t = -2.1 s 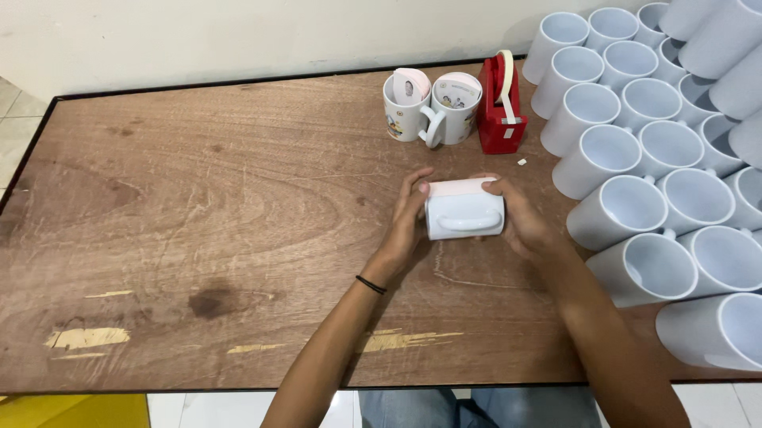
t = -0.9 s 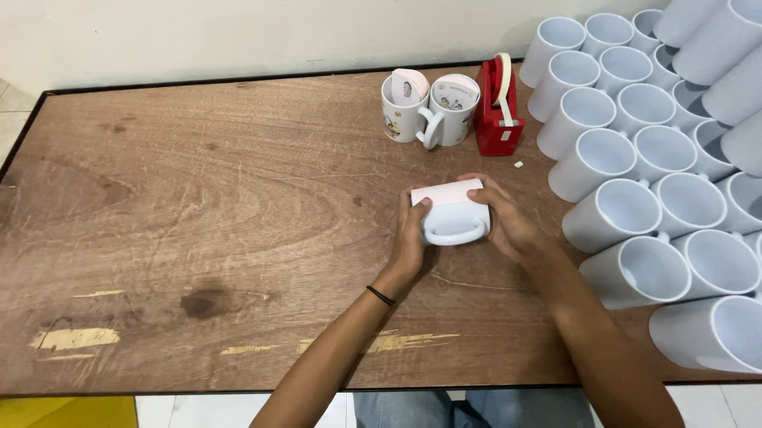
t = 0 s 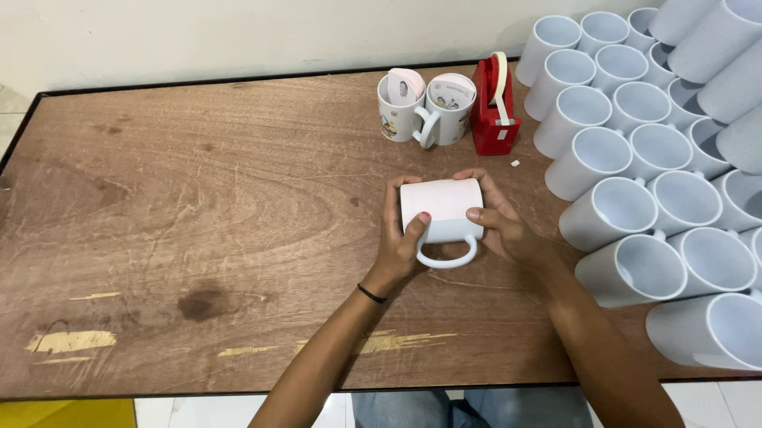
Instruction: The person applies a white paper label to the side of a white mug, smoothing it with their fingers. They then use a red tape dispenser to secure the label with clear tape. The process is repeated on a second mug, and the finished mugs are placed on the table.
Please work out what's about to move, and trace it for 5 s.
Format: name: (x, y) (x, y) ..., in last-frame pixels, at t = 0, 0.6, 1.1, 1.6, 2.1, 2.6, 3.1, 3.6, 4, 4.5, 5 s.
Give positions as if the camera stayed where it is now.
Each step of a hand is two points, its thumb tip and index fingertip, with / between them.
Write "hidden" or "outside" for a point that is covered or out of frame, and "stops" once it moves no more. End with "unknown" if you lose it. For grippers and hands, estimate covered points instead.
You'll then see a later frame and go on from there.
small piece of tape: hidden hidden hidden hidden hidden hidden hidden (505, 135) (486, 168) (458, 215) (451, 221)
left hand: (423, 213)/(415, 177) (426, 209)/(418, 172) (436, 206)/(427, 169) (434, 205)/(423, 170) (427, 204)/(413, 174) (428, 216)/(415, 177) (427, 217)/(416, 177) (427, 216)/(415, 178) (425, 216)/(415, 178) (435, 218)/(418, 181) (439, 218)/(420, 178)
right hand: (471, 215)/(458, 176) (472, 214)/(460, 175) (480, 205)/(465, 168) (475, 201)/(459, 162) (510, 134)/(524, 115) (506, 119)/(501, 116) (509, 115)/(510, 118) (503, 138)/(522, 135) (513, 150)/(519, 149) (454, 218)/(481, 238) (449, 221)/(473, 238)

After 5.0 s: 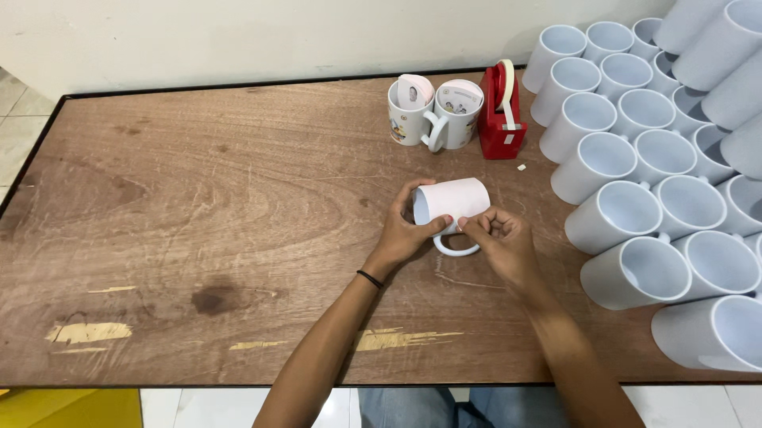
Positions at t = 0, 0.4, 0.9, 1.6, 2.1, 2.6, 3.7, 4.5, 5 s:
white mug wrapped with a paper label: (451, 207) (452, 207) (450, 207) (458, 211) (458, 214) (469, 219) (464, 225) (459, 227) (453, 225)
left hand: (448, 218)/(430, 179) (449, 220)/(431, 181) (445, 216)/(428, 180) (453, 220)/(436, 182) (446, 218)/(436, 184) (454, 228)/(444, 182) (447, 199)/(452, 194) (440, 205)/(444, 196) (433, 205)/(434, 195)
right hand: (458, 221)/(482, 237) (455, 220)/(483, 239) (461, 221)/(496, 208) (447, 211)/(489, 192) (453, 239)/(491, 187) (498, 181)/(476, 196) (494, 202)/(477, 195) (489, 208)/(472, 196) (500, 179)/(480, 186)

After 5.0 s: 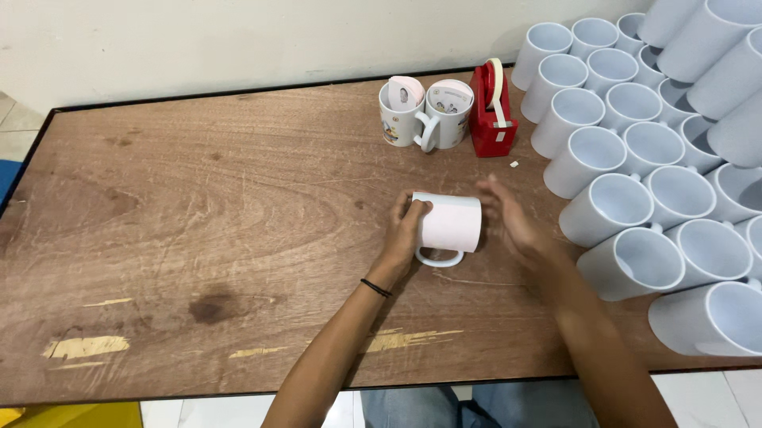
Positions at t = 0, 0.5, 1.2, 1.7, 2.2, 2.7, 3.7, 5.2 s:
white mug wrapped with a paper label: (448, 225) (441, 222) (443, 222) (443, 222) (443, 223) (443, 226) (430, 274) (430, 274)
small piece of tape: hidden hidden hidden hidden (499, 132) (484, 166) (442, 256) (441, 253)
left hand: (427, 205)/(427, 195) (423, 201)/(422, 190) (424, 202)/(426, 191) (424, 203)/(427, 192) (425, 204)/(428, 193) (425, 207)/(427, 196) (438, 236)/(444, 244) (438, 232)/(446, 238)
right hand: (492, 177)/(473, 185) (499, 116)/(508, 121) (502, 121)/(517, 116) (502, 129)/(512, 126) (498, 133)/(510, 132) (506, 151)/(524, 129) (443, 258)/(457, 247) (440, 256)/(455, 235)

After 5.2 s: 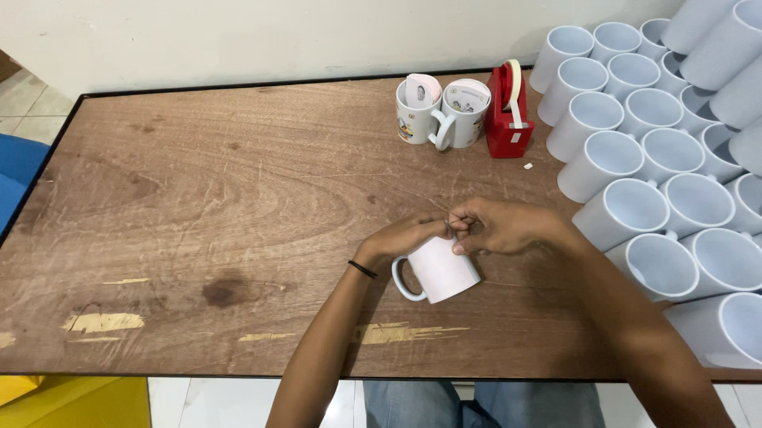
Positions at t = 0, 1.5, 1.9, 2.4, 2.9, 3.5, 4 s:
small piece of tape: (454, 247) hidden hidden (464, 257) (466, 261) stops
left hand: (452, 227)/(459, 234) (456, 238)/(460, 240) (458, 242)/(467, 240) (464, 235)/(467, 245) stops
right hand: (453, 251)/(469, 230) (444, 256)/(457, 228) (462, 245)/(464, 233) (462, 256)/(459, 236) (464, 261)/(460, 240) stops

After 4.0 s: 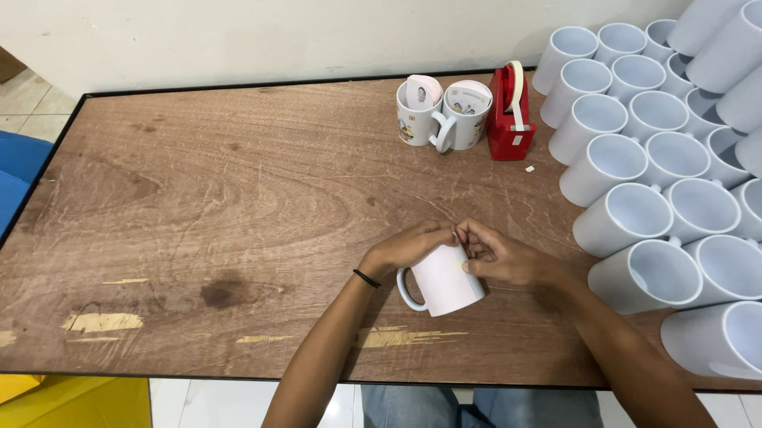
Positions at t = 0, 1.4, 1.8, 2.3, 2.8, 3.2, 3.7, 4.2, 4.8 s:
white mug wrapped with a paper label: (445, 278) (469, 251) (452, 219) stops
small piece of tape: (464, 266) hidden hidden hidden (471, 230) (472, 222) stops
left hand: (458, 236)/(458, 248) (467, 226)/(478, 210) (462, 193)/(464, 199) (474, 200)/(456, 200) (468, 195)/(439, 194) stops
right hand: (460, 267)/(461, 247) (479, 226)/(481, 193) (484, 217)/(490, 184) (479, 224)/(490, 198) (473, 235)/(488, 200) (473, 221)/(487, 199) stops

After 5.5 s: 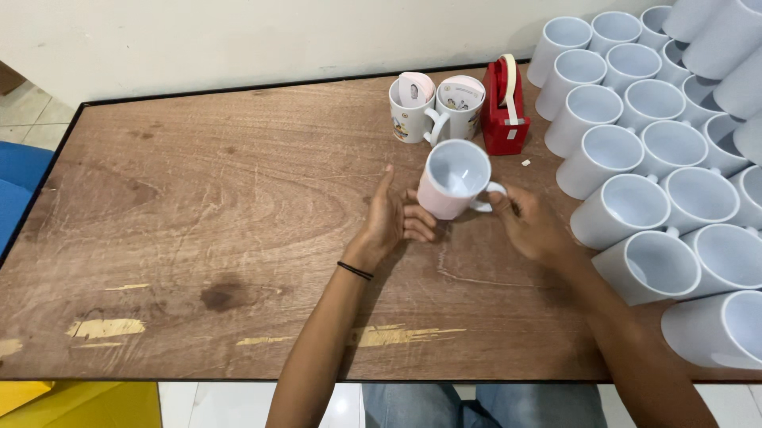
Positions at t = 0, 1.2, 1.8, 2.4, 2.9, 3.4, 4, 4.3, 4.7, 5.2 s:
white mug wrapped with a paper label: (454, 180) (340, 119) (341, 84) (340, 84) (336, 71) (333, 70) (333, 72) (336, 66) stops
left hand: (389, 168)/(427, 198) (315, 178)/(320, 176) (317, 181)/(324, 180) (321, 180)/(327, 176) (323, 180)/(327, 177) (321, 179)/(326, 175) (323, 179)/(327, 175) (325, 177)/(329, 173) (357, 169)/(362, 168) (433, 203)/(433, 201)
right hand: (491, 190)/(494, 212) (327, 148)/(342, 170) (303, 113)/(303, 105) (339, 112)/(362, 69) (329, 99)/(357, 66) (324, 98)/(355, 68) (317, 102)/(354, 68) (322, 126)/(360, 76) (399, 166)/(403, 157) (568, 261)/(573, 252)

